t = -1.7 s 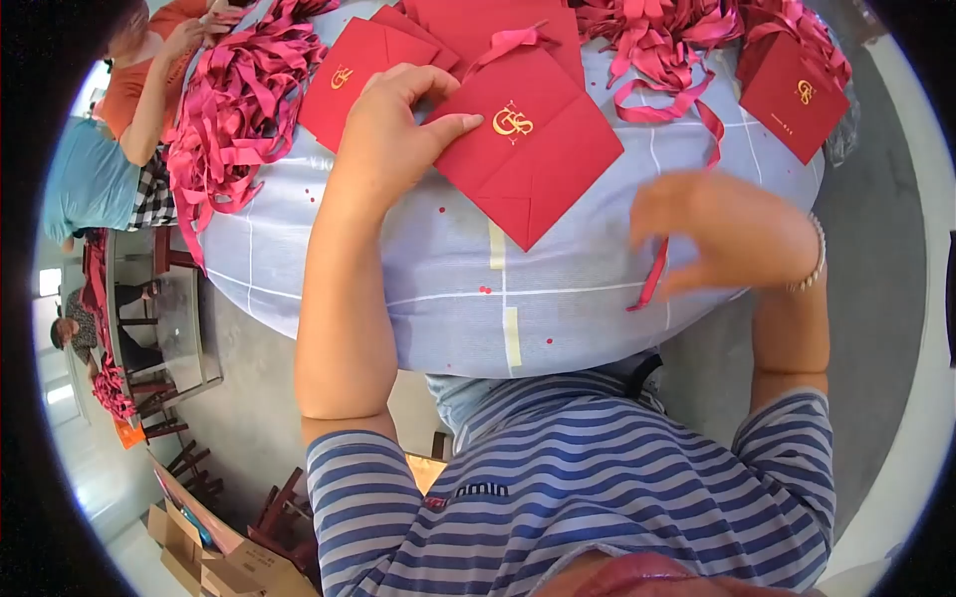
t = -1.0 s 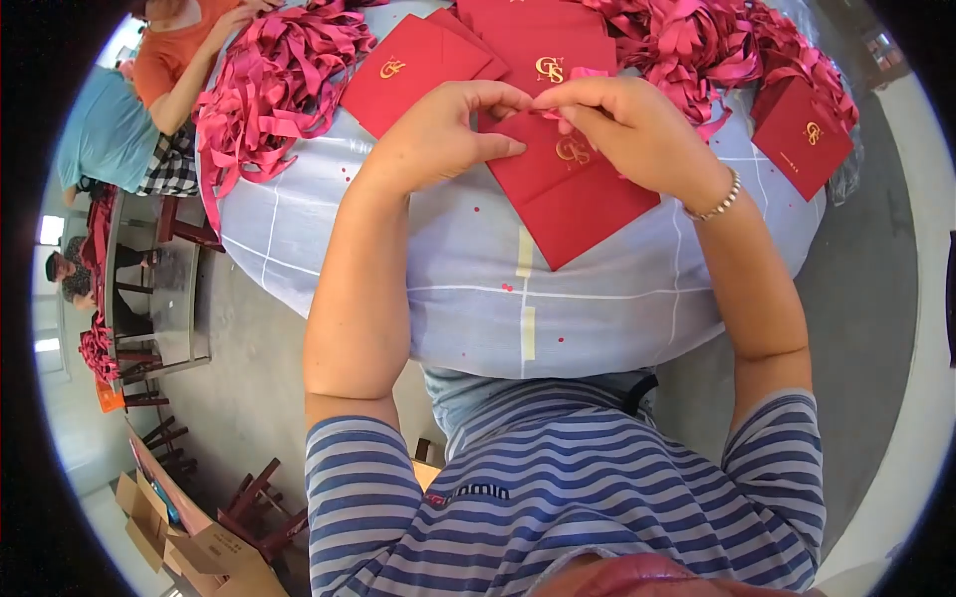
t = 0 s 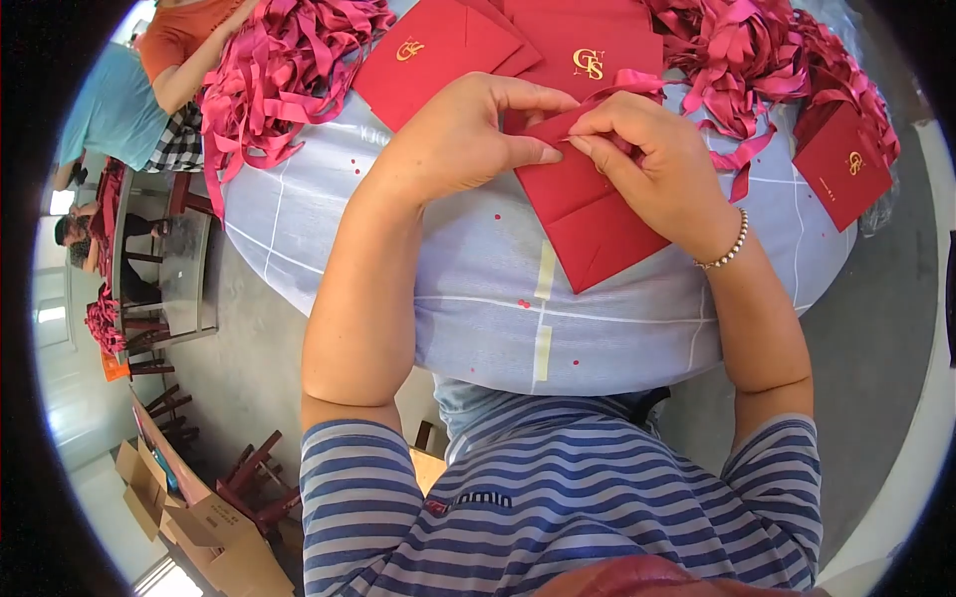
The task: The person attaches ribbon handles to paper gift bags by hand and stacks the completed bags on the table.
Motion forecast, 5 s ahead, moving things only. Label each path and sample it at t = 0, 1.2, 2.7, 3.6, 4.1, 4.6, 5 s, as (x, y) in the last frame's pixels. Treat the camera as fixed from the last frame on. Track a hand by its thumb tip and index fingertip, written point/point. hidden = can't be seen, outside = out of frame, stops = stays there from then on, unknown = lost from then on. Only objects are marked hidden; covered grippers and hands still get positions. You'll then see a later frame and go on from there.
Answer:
red paper gift bag with gold logo: (600, 197) (591, 197) (631, 246) (626, 255) (608, 206) (611, 189) (611, 191)
pink satin ribbon: (742, 154) (724, 146) (597, 173) (624, 205) (626, 159) (626, 130) (627, 144)
left hand: (550, 164)/(575, 115) (547, 152)/(557, 117) (503, 153)/(493, 149) (600, 182)/(602, 177) (568, 147)/(571, 123) (567, 139)/(571, 106) (570, 135)/(572, 111)
right hand: (583, 147)/(583, 136) (573, 148)/(569, 134) (620, 207)/(640, 181) (648, 218)/(654, 185) (703, 147)/(687, 118) (719, 77)/(708, 60) (728, 66)/(700, 34)

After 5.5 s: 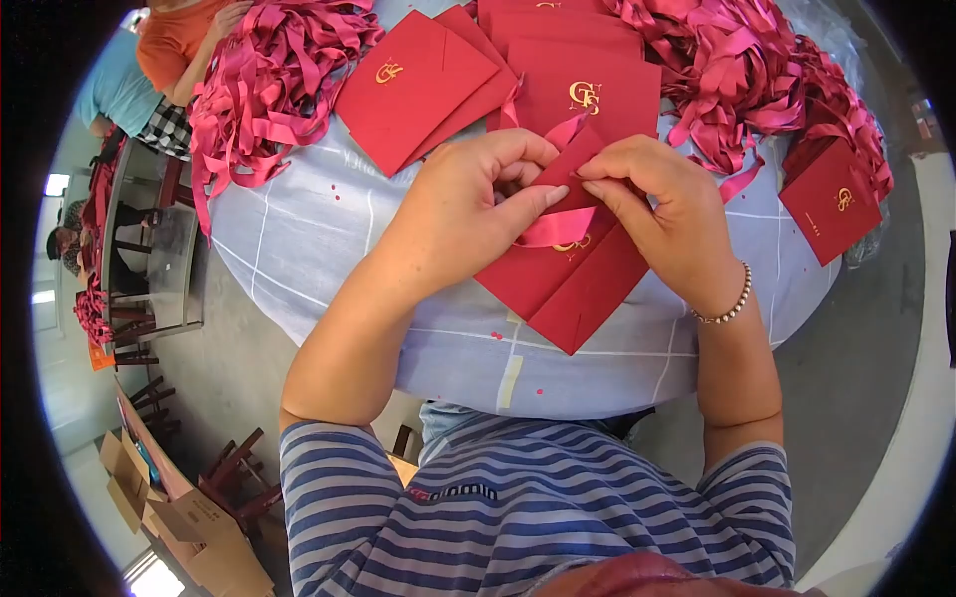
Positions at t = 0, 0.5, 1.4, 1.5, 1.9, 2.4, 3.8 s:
red paper gift bag with gold logo: (571, 254) (575, 267) (583, 292) (583, 292) (581, 301) (599, 262) (822, 209)
pink satin ribbon: (562, 228) (565, 250) (581, 280) (581, 282) (592, 297) (617, 197) hidden
red paper gift bag with gold logo: (583, 99) (583, 99) (583, 99) (583, 99) (583, 99) (583, 99) (599, 134)
left hand: (543, 198)/(547, 168) (553, 212)/(543, 186) (560, 230)/(575, 212) (559, 223)/(574, 210) (552, 216)/(568, 207) (491, 117)/(489, 96) (535, 191)/(518, 84)
right hand: (601, 185)/(591, 173) (594, 190)/(595, 184) (612, 196)/(602, 191) (612, 196)/(601, 191) (630, 208)/(617, 201) (668, 169)/(663, 161) (787, 162)/(780, 137)

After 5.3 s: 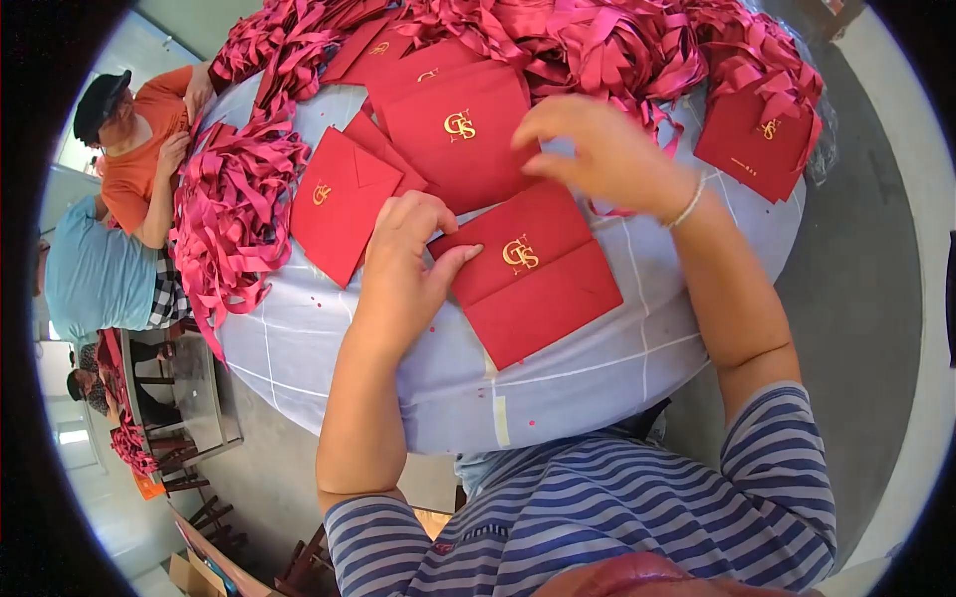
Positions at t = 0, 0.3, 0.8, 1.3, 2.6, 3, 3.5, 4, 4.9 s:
red paper gift bag with gold logo: (529, 272) (529, 268) (525, 272) (521, 274) (521, 287) (527, 284) (516, 278) (516, 284) (497, 292)
pink satin ribbon: (609, 209) (620, 202) (617, 182) (591, 190) (621, 192) (637, 191) (642, 176) (621, 167) (582, 233)
left hand: (468, 251)/(450, 228) (466, 249)/(448, 230) (461, 261)/(455, 229) (462, 266)/(457, 228) (458, 260)/(452, 242) (461, 260)/(456, 243) (458, 248)/(449, 237) (455, 269)/(457, 255) (446, 241)/(442, 235)
right hand: (540, 162)/(528, 144) (585, 157)/(575, 148) (499, 238)/(496, 229) (480, 237)/(487, 230) (491, 253)/(486, 239) (494, 254)/(489, 240) (477, 247)/(488, 243) (473, 256)/(470, 251) (455, 261)/(456, 255)

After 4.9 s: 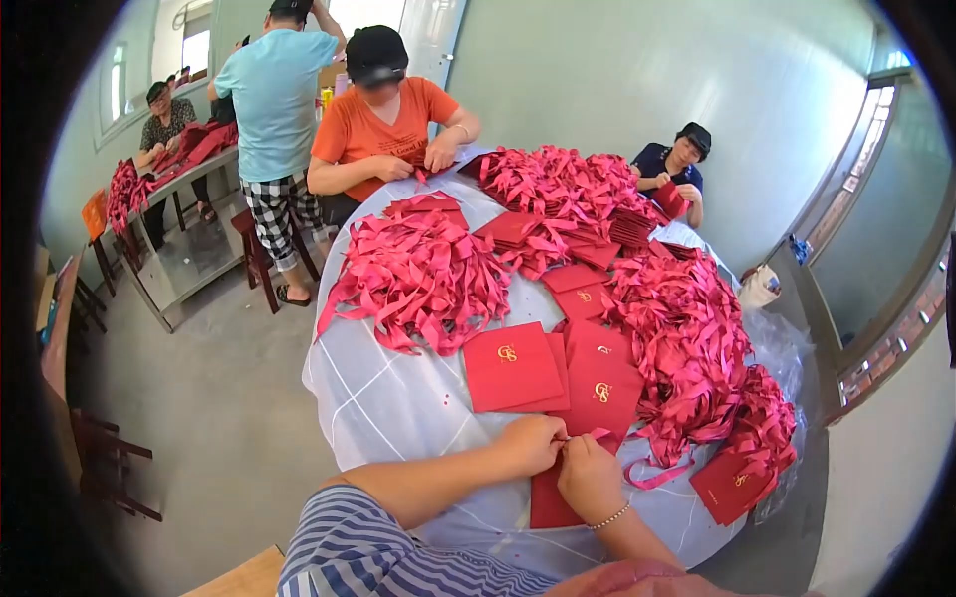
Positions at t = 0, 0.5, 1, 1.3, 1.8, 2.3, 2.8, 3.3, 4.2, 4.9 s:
red paper gift bag with gold logo: (565, 485) (573, 484) (575, 485) (581, 483) (576, 493) (572, 509) (578, 519) (594, 495) (580, 502) (571, 492)
pink satin ribbon: (651, 478) (654, 474) (658, 469) (669, 467) (666, 468) (663, 470) (561, 479) (576, 443) (571, 462) (619, 465)
left hand: (562, 443)/(559, 438) (560, 442)/(560, 438) (568, 451)/(568, 443) (574, 452)/(567, 444) (575, 459)/(576, 455) (546, 483)/(557, 486) (546, 475)/(544, 472) (534, 405)/(546, 386) (549, 465)/(583, 442) (537, 453)/(561, 441)
right hand: (565, 456)/(569, 454) (568, 448)/(572, 449) (579, 453)/(582, 451) (596, 449)/(600, 443) (588, 459)/(591, 450) (572, 487)/(576, 481) (581, 505)/(583, 496) (595, 473)/(600, 470) (583, 473)/(588, 469) (647, 465)/(649, 466)

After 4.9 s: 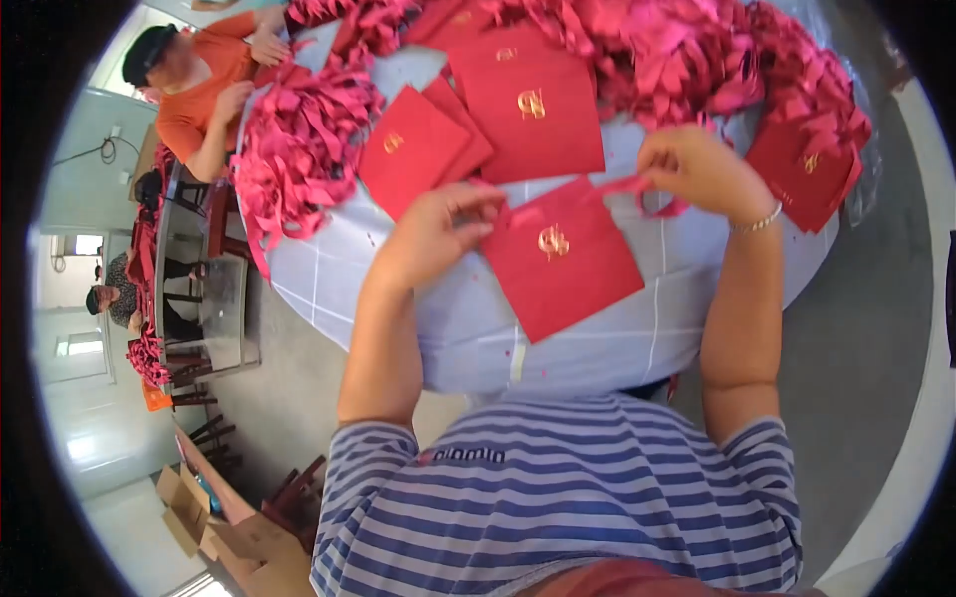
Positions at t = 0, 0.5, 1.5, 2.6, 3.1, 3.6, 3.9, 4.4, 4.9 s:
red paper gift bag with gold logo: (559, 258) (562, 256) (554, 257) (554, 252) (552, 259) (556, 259) (555, 270) (557, 293) (553, 308)
pink satin ribbon: (605, 191) (582, 237) (578, 158) (559, 213) (540, 210) (557, 208) (572, 233) (569, 263) (552, 294)
left hand: (484, 233)/(504, 200) (527, 193)/(526, 175) (528, 207)/(545, 189) (535, 205)/(542, 174) (529, 209)/(539, 181) (534, 210)/(541, 182) (543, 216)/(551, 197) (541, 222)/(559, 221) (522, 220)/(528, 214)
right hand: (648, 177)/(654, 176) (623, 234)/(628, 226) (628, 97)/(618, 85) (558, 187)/(562, 179) (550, 194)/(552, 187) (561, 190)/(552, 173) (577, 200)/(563, 184) (574, 224)/(576, 211) (583, 246)/(593, 239)

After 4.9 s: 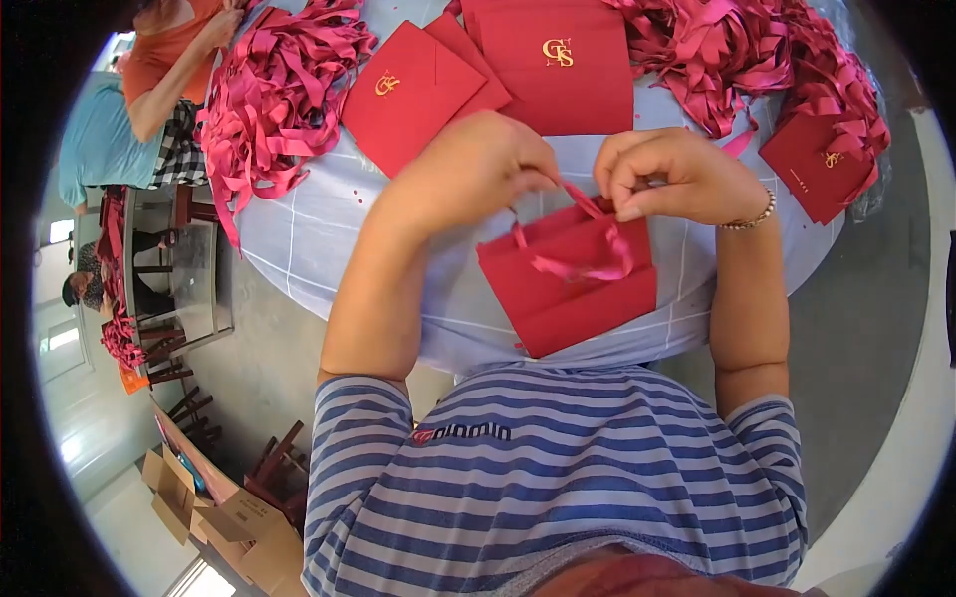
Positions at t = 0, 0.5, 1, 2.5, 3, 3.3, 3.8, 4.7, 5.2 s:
red paper gift bag with gold logo: (571, 281) (574, 228) (595, 235) (600, 230) (600, 236) (598, 215) (609, 206) (598, 188) (596, 187)
pink satin ribbon: (586, 270) (577, 172) (597, 196) (602, 119) (605, 121) (619, 96) (635, 84) (615, 81) (614, 83)
pink satin ribbon: hidden hidden hidden (685, 176) (737, 149) (731, 149) (732, 144) (722, 144) (718, 145)
left hand: (545, 181)/(553, 174) (570, 155)/(568, 130) (569, 171)/(554, 162) (523, 136)/(538, 128) (549, 210)/(531, 188) (552, 176)/(554, 149) (545, 192)/(547, 168) (537, 170)/(545, 150) (531, 178)/(546, 157)
right hand: (622, 219)/(632, 210) (620, 157)/(630, 158) (646, 168)/(650, 165) (677, 126)/(704, 139) (606, 172)/(579, 154) (596, 172)/(596, 162) (607, 143)/(611, 137) (587, 155)/(586, 146) (581, 159)/(577, 152)

